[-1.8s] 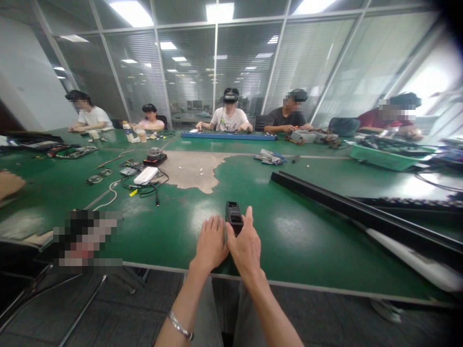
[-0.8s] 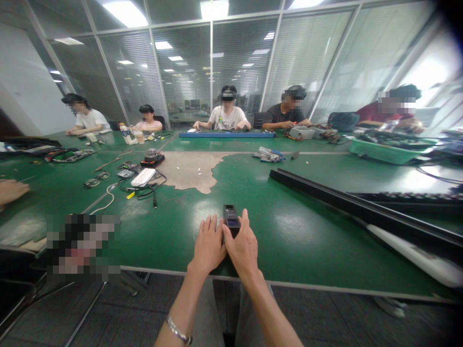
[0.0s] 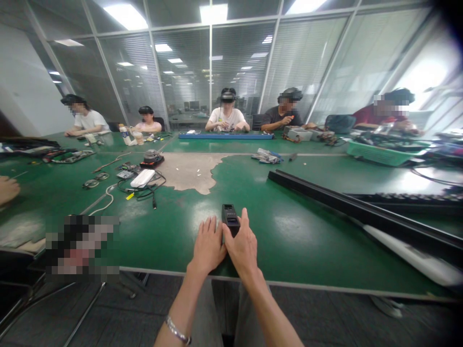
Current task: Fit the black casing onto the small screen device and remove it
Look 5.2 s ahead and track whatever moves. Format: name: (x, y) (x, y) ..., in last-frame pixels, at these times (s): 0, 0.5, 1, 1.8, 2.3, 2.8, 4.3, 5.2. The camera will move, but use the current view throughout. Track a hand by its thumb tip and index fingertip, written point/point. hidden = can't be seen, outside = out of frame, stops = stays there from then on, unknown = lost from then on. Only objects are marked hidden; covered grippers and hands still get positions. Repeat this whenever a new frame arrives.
black plastic casing: (230, 219) (241, 210) (255, 214) (253, 219) (249, 215) (231, 213) (231, 214) (252, 218)
right hand: (226, 223)/(246, 209) (236, 216)/(259, 200) (252, 219)/(275, 205) (247, 226)/(273, 213) (247, 220)/(270, 206) (228, 220)/(248, 203) (228, 220)/(250, 204) (249, 224)/(270, 211)

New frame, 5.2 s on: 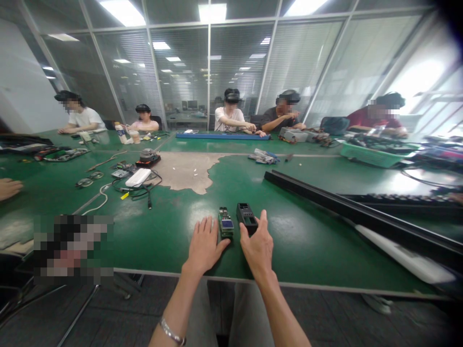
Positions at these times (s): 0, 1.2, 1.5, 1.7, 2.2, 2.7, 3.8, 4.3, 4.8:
black plastic casing: (247, 218) (230, 213) (225, 215) (225, 217) (224, 221) (225, 220) (234, 209) (245, 213) (249, 220)
left hand: (228, 239)/(218, 221) (226, 240)/(218, 221) (223, 239)/(218, 221) (221, 239)/(217, 221) (219, 238)/(217, 220) (220, 237)/(219, 221) (226, 240)/(219, 221) stops
right hand: (244, 224)/(265, 211) (228, 219)/(252, 203) (222, 221)/(244, 205) (221, 222)/(243, 206) (220, 230)/(242, 214) (221, 226)/(241, 212) (229, 216)/(254, 202) (240, 219)/(265, 206) (246, 227)/(269, 214)

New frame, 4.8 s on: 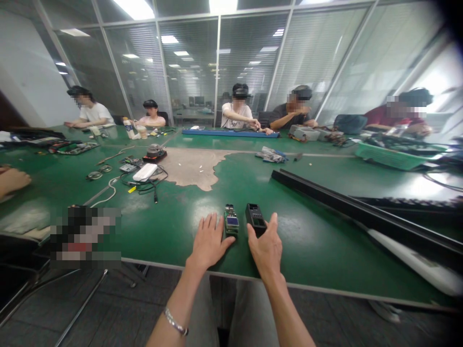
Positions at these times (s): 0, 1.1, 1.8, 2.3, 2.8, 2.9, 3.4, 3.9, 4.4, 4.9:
black plastic casing: (255, 218) (234, 212) (229, 218) (229, 217) (229, 216) (229, 216) (231, 212) (240, 208) (255, 212) (253, 217)
left hand: (234, 237)/(224, 217) (231, 237)/(224, 218) (224, 237)/(220, 216) (224, 237)/(223, 218) (223, 235)/(223, 218) (224, 236)/(223, 218) (227, 236)/(223, 217) (233, 238)/(222, 217) stops
right hand: (252, 225)/(276, 213) (231, 216)/(254, 199) (227, 223)/(248, 207) (224, 221)/(248, 208) (225, 222)/(247, 209) (224, 221)/(247, 209) (226, 218)/(251, 203) (235, 214)/(261, 200) (249, 218)/(276, 206) (249, 224)/(275, 212)

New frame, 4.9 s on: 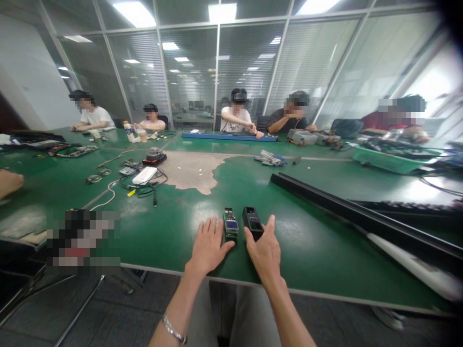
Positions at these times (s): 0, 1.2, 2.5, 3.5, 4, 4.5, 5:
black plastic casing: (252, 222) (244, 216) (227, 220) (229, 219) (229, 220) (230, 217) (233, 214)
left hand: (233, 241)/(224, 221) (232, 243)/(223, 223) (224, 242)/(220, 221) (223, 239)/(222, 223) (224, 240)/(223, 222) (226, 241)/(223, 222) (228, 240)/(223, 220)
right hand: (249, 228)/(274, 216) (243, 224)/(267, 210) (225, 224)/(248, 206) (224, 223)/(247, 210) (225, 224)/(247, 211) (226, 221)/(248, 207) (228, 218)/(253, 204)

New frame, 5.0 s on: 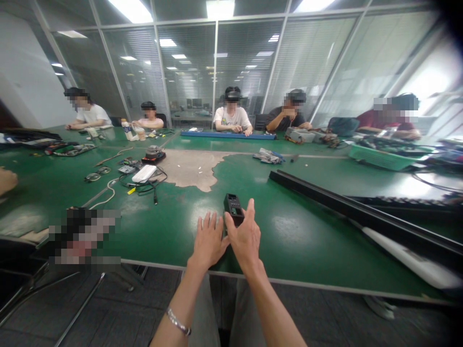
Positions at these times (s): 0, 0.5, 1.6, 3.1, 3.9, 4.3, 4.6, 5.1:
black plastic casing: (234, 209) (244, 209) (250, 217) (238, 209) (231, 210) (231, 216) stops
right hand: (230, 214)/(253, 199) (240, 214)/(263, 200) (247, 224)/(257, 218) (240, 215)/(249, 210) (228, 215)/(235, 207) (227, 222)/(243, 210) (225, 221)/(239, 215) (226, 219)/(234, 220)

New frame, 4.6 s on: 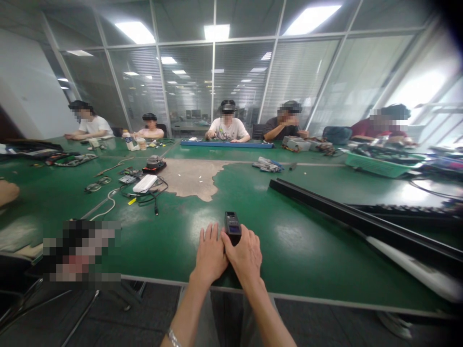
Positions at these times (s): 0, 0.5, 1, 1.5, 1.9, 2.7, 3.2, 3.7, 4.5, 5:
black plastic casing: (233, 227) (233, 226) (232, 225) (232, 225) (233, 222) (246, 216) (255, 222) (254, 226) stops
right hand: (227, 232)/(241, 226) (228, 230)/(236, 231) (229, 230)/(236, 231) (229, 229)/(236, 229) (230, 227)/(238, 225) (243, 221)/(252, 219) (252, 227)/(261, 225) (249, 230)/(269, 225) (255, 232)/(263, 232) (256, 231)/(265, 230)

